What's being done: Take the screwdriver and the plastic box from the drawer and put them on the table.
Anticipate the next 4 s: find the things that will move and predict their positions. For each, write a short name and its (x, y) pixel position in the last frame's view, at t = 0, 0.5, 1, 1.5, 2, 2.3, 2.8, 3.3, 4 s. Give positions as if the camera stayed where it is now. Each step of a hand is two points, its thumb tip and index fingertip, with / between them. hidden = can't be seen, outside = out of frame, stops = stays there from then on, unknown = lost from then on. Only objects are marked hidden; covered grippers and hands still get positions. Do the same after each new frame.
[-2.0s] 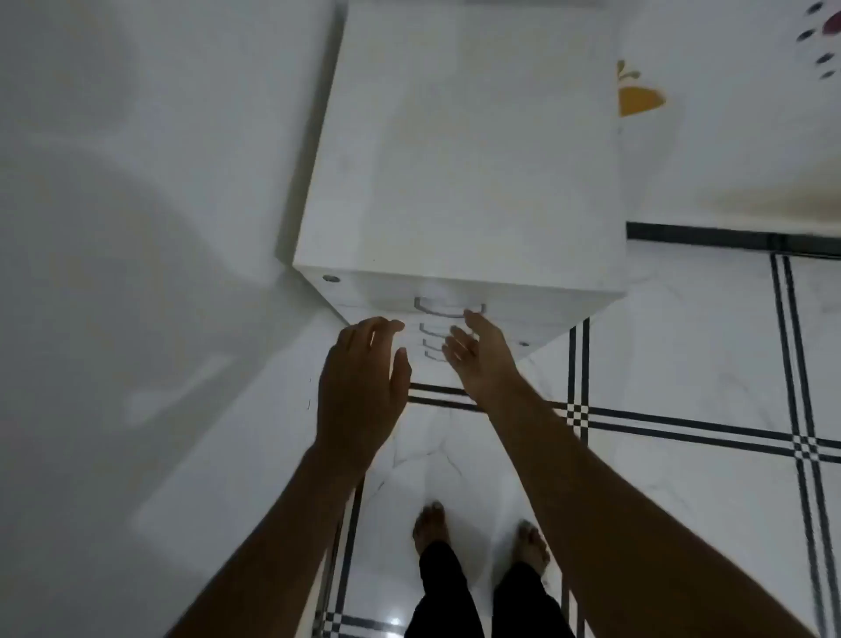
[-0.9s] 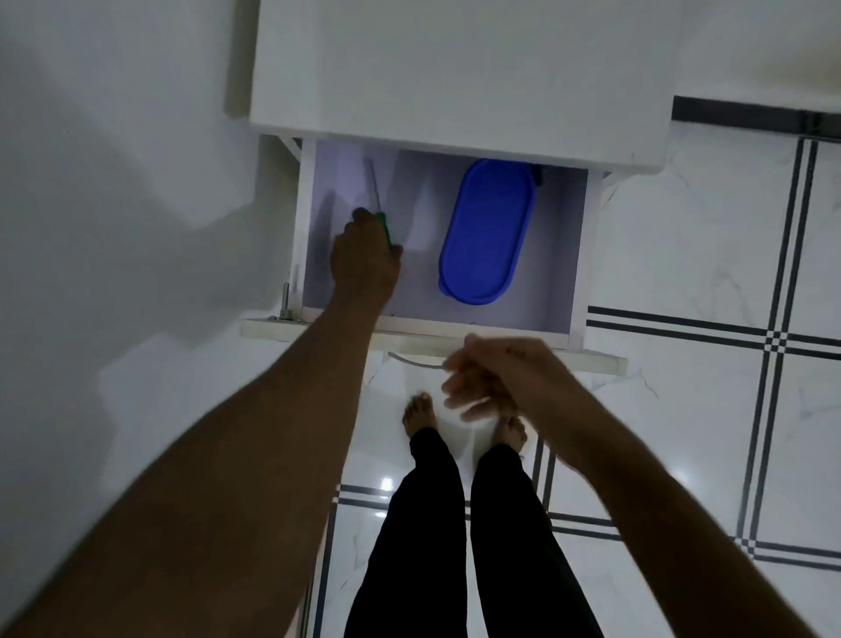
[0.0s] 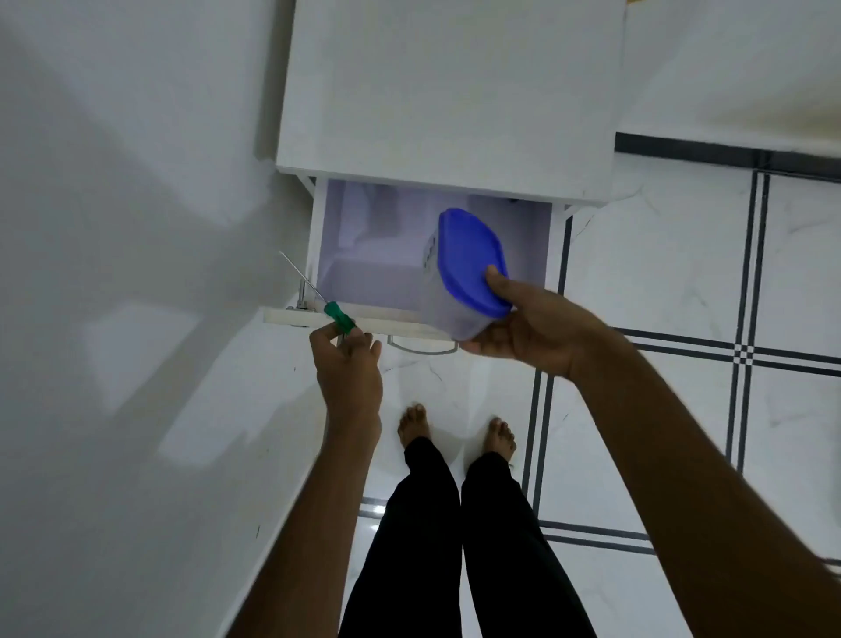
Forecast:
white drawer with metal handle: (427, 270) (432, 216) (426, 205) (426, 205) hidden hidden hidden hidden hidden
green-handled screwdriver: (326, 304) (344, 191) (404, 177) outside outside outside outside outside outside
plastic box with blue lid: (465, 274) (524, 260) (671, 289) outside outside outside outside outside outside
left hand: (363, 330)/(350, 322) (379, 228)/(371, 218) (418, 217)/(418, 213) outside outside outside outside outside outside
right hand: (482, 276)/(468, 293) (546, 291)/(544, 267) (685, 331)/(682, 303) outside outside outside outside outside outside

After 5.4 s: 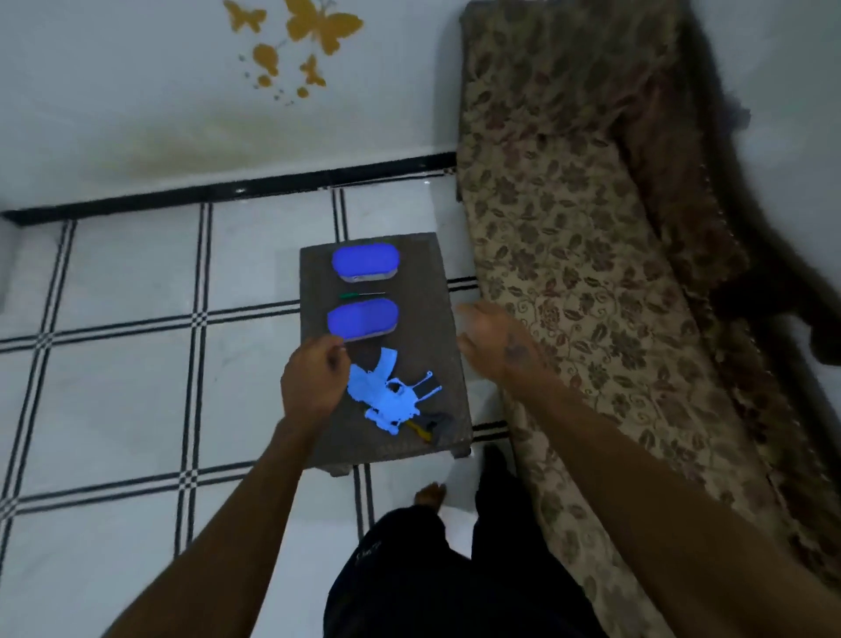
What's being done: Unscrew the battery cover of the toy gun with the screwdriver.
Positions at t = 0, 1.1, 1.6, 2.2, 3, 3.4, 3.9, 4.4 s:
plastic box with blue lid: (363, 320) (363, 320) (363, 320) (371, 316) (377, 315) (380, 314) (404, 307) (431, 268)
left hand: (339, 353)/(341, 346) (321, 368)/(325, 374) (331, 326)/(322, 328) (375, 313)/(357, 319) (402, 299)/(374, 307) (409, 299)/(382, 307) (419, 316)/(412, 316) (436, 285)/(438, 282)
right hand: (463, 331)/(459, 310) (363, 287)/(348, 276) (331, 302)/(316, 299) (360, 284)/(346, 277) (371, 272)/(350, 255) (367, 271)/(349, 254) (405, 299)/(403, 293) (434, 257)/(430, 254)

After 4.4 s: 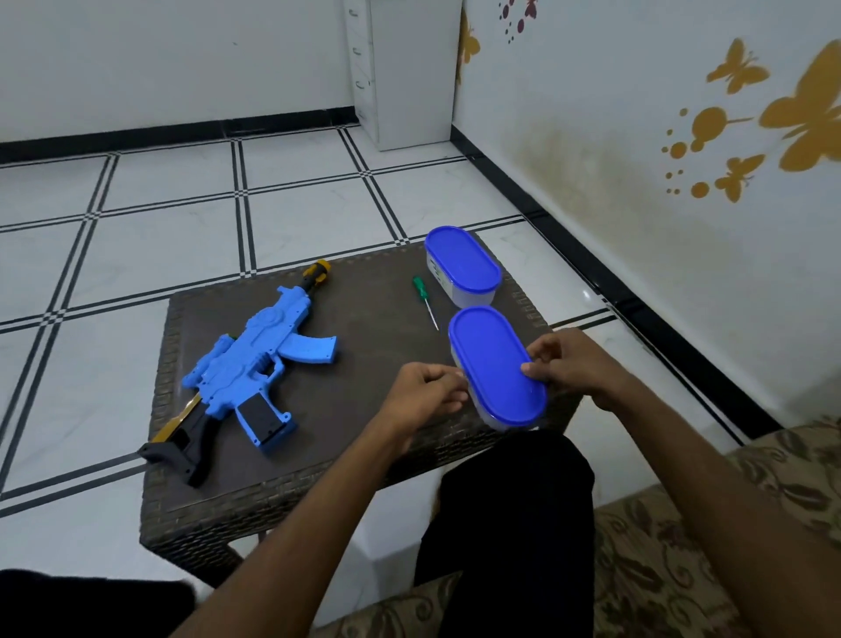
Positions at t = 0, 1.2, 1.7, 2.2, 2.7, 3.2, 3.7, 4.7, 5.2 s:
green-handled screwdriver: (426, 300) (377, 312) (344, 380) (340, 387) (335, 393) (334, 394) (338, 383) (338, 374) (330, 390)
plastic box with blue lid: (495, 367) (493, 349) stops
blue toy gun: (247, 362) (263, 356) (280, 369) (281, 368) (281, 368) (282, 366) (285, 358) (291, 344) (291, 350)
left hand: (458, 377)/(469, 382) (271, 391)/(232, 358) (305, 412)/(252, 377) (304, 410)/(251, 378) (305, 408)/(253, 377) (307, 406)/(253, 376) (311, 396)/(259, 369) (315, 392)/(263, 359) (315, 395)/(267, 370)
right hand: (521, 369)/(527, 363) (375, 312)/(365, 293) (343, 369)/(338, 338) (342, 376)/(334, 343) (337, 382)/(325, 347) (336, 382)/(321, 349) (341, 363)/(318, 357) (335, 362)/(313, 363) (314, 374)/(307, 367)

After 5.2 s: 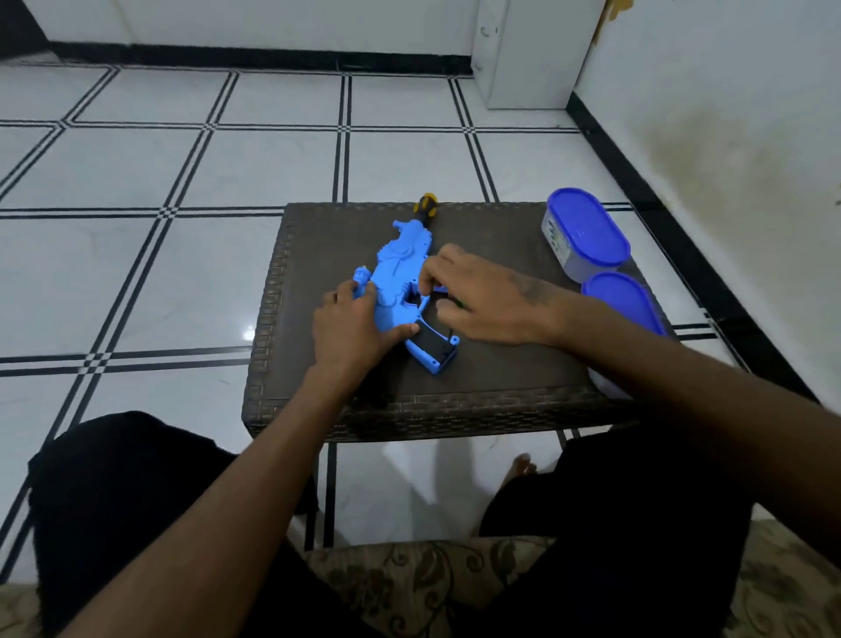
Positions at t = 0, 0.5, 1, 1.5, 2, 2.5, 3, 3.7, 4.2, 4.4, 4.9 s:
green-handled screwdriver: (448, 322) (442, 314) (449, 324) (457, 323) (455, 324) (460, 326) (446, 317) (437, 324) (427, 324) stops
blue toy gun: (397, 280) (397, 279) (397, 279) (397, 279) (397, 278) (396, 278) (395, 278) (374, 280) stops
left hand: (416, 329)/(371, 294) (414, 326)/(371, 286) (414, 324)/(371, 286) (414, 324)/(370, 283) (414, 323)/(371, 284) (415, 332)/(399, 284) (400, 342)/(392, 287) (368, 341)/(371, 294) (389, 336)/(369, 298) stops
right hand: (437, 302)/(429, 295) (451, 316)/(432, 314) (447, 313)/(447, 313) (460, 307)/(453, 306) (456, 309)/(448, 309) (446, 310)/(454, 308) (429, 302)/(419, 296) (428, 312)/(420, 299) (416, 299)/(404, 279) (429, 292)/(412, 282) (426, 298)/(412, 277)

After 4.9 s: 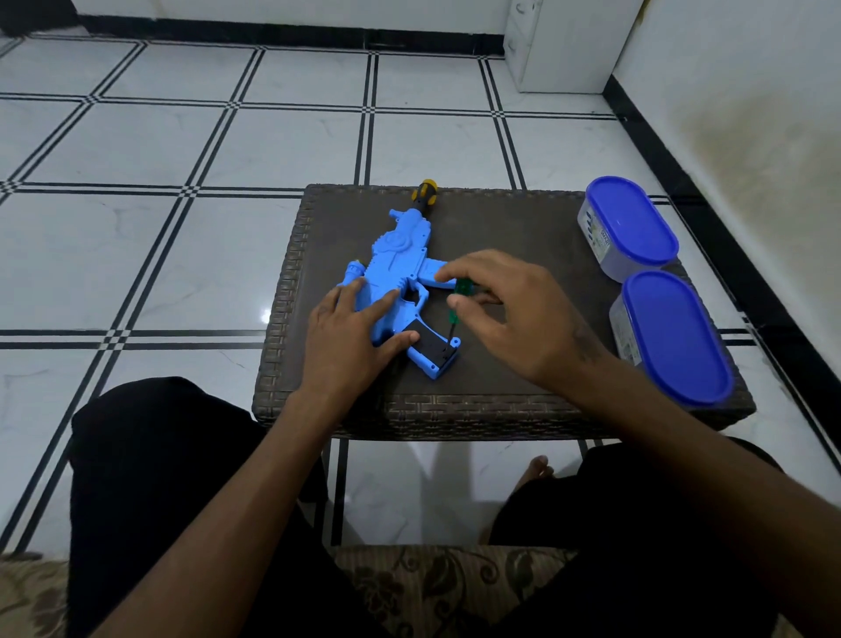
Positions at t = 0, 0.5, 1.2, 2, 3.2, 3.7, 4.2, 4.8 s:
green-handled screwdriver: (453, 318) (459, 323) (458, 318) (461, 316) (455, 319) (505, 265) (556, 258) (532, 297)
tiny metal screw: hidden hidden hidden hidden hidden (472, 306) (520, 292) (568, 278)
left hand: (412, 333)/(390, 291) (412, 334)/(390, 289) (413, 334)/(390, 289) (412, 334)/(391, 290) (412, 333)/(389, 290) (414, 332)/(392, 287) (431, 353)/(418, 311) (424, 361)/(420, 311)
right hand: (454, 293)/(439, 270) (451, 298)/(442, 283) (460, 291)/(453, 274) (469, 295)/(450, 262) (463, 296)/(452, 262) (522, 246)/(524, 204) (572, 247)/(578, 223) (538, 319)/(535, 312)

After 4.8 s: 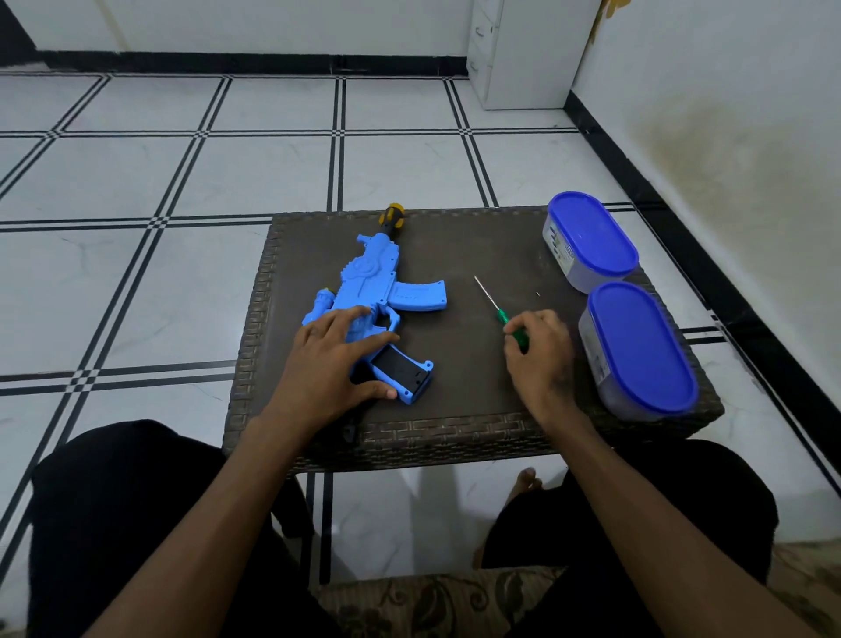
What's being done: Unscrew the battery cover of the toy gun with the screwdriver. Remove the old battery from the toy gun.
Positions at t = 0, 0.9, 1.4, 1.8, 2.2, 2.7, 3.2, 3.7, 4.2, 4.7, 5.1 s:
green-handled screwdriver: (502, 314) (494, 314) (494, 314) (494, 314) (494, 314) (497, 313) (468, 296) (455, 335) (449, 344) (442, 353) (456, 339)
blue toy gun: (365, 293) (345, 298) stops
black battery cover: (401, 371) (396, 363) (395, 365) (412, 372) (480, 343) (471, 352) stops
copper and black battery: hidden hidden hidden (392, 367) (392, 367) (392, 367) (392, 367) (392, 367) (392, 367) (407, 367) (410, 364)
left hand: (397, 388)/(392, 336) (381, 371)/(358, 312) (380, 369)/(359, 311) (381, 368)/(358, 310) (387, 376)/(366, 318) (403, 375)/(389, 320) (392, 378)/(398, 331) (396, 388)/(403, 339) (396, 386)/(402, 344) (400, 376)/(406, 343) (416, 361)/(423, 339)
right hand: (510, 336)/(506, 329) (388, 360)/(417, 360) (378, 353)/(418, 360) (415, 358)/(430, 350) (491, 341)/(492, 336) (508, 314)/(520, 295) (485, 297)/(475, 294) (467, 328)/(457, 325) (427, 325)/(415, 324) (464, 367)/(444, 332) (471, 344)/(461, 324)

